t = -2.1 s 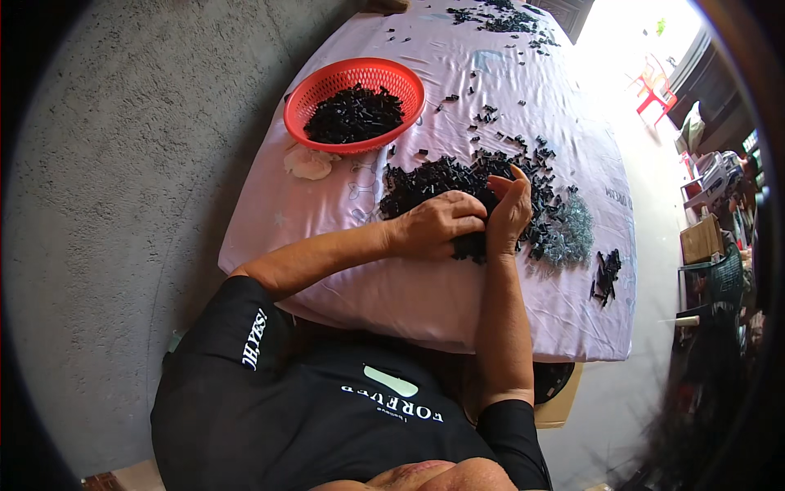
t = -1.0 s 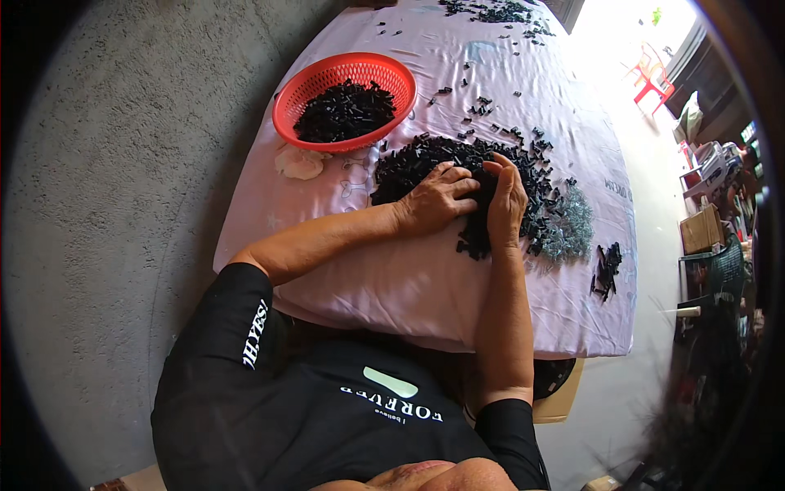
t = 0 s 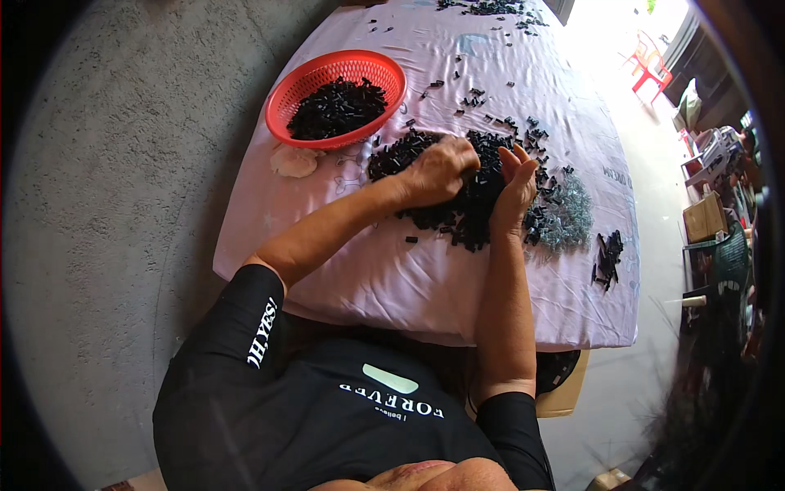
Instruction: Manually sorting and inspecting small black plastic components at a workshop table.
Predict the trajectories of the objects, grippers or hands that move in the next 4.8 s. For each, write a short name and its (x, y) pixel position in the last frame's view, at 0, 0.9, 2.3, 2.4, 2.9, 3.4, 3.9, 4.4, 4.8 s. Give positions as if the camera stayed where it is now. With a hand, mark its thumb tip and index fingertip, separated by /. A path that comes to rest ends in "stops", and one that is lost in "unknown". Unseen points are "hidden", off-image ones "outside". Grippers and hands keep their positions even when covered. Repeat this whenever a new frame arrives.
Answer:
pile of small black plastic parts: (464, 194) (459, 187) (460, 171) (461, 171) (446, 173) (464, 193) (469, 198) (463, 195) (459, 195)
left hand: (463, 174)/(474, 166) (444, 152)/(454, 138) (481, 207)/(496, 203) (484, 204)/(499, 200) (500, 208)/(508, 203) (476, 160)/(478, 149) (465, 184)/(467, 177) (438, 151)/(445, 147) (466, 157)/(471, 153)
right hand: (535, 162)/(514, 147) (532, 161)/(518, 148) (578, 191)/(559, 169) (579, 190)/(559, 169) (575, 186)/(556, 170) (568, 180)/(551, 165) (535, 158)/(527, 162) (544, 162)/(522, 159) (544, 161)/(522, 155)

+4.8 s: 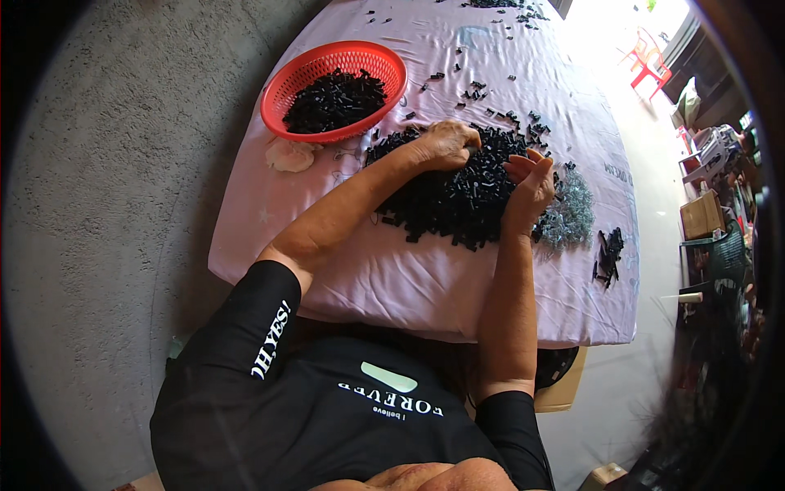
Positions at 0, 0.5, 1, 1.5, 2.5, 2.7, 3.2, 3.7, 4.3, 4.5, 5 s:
left hand: (469, 152)/(474, 148) (436, 168)/(440, 162) (447, 160)/(459, 154) (449, 188)/(457, 181) (405, 191)/(406, 176) (413, 225)/(416, 185) (441, 194)/(444, 159) (448, 239)/(466, 204) (424, 240)/(435, 202) (422, 241)/(433, 202) (402, 228)/(418, 203)
right hand: (549, 159)/(526, 152) (524, 152)/(497, 147) (534, 155)/(507, 149) (495, 153)/(490, 149) (560, 165)/(543, 154) (567, 170)/(551, 157) (572, 162)/(563, 151) (491, 203)/(503, 188) (483, 219)/(508, 205) (482, 220)/(504, 204) (542, 219)/(560, 205)

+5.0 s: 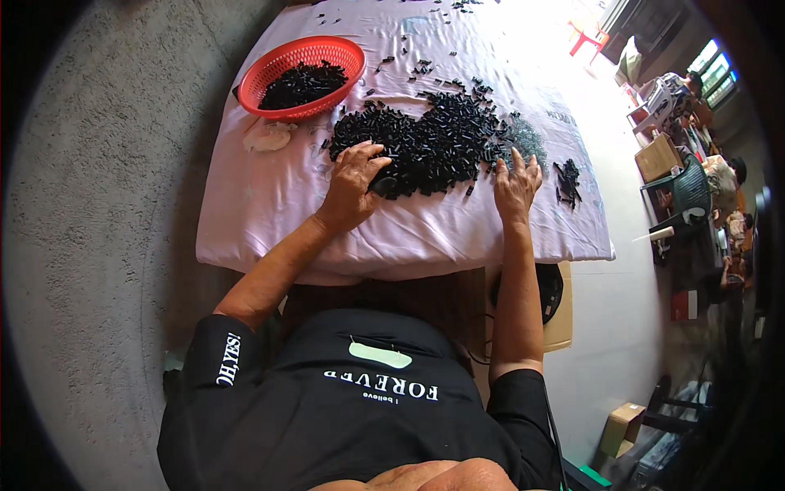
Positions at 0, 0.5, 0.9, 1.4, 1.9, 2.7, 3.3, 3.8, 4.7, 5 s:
small clump of silver metal springs: hidden (510, 167) (502, 175) (488, 188) (470, 192) (469, 189) (466, 192) (461, 183) (449, 197) (458, 190)
left hand: (377, 184)/(387, 159) (398, 195)/(394, 146) (406, 200)/(408, 148) (419, 201)/(429, 155) (421, 183)/(444, 153) (396, 177)/(412, 141) (428, 189)/(446, 177) (418, 166)/(435, 153) (417, 186)/(429, 183) (437, 228)/(460, 203)
right hand: (498, 161)/(512, 148) (492, 159)/(499, 151) (491, 170)/(495, 164) (476, 182)/(485, 178) (456, 193)/(468, 180) (458, 204)/(477, 182) (452, 206)/(468, 189) (436, 203)/(434, 188) (475, 199)/(473, 185) (512, 206)/(505, 188)

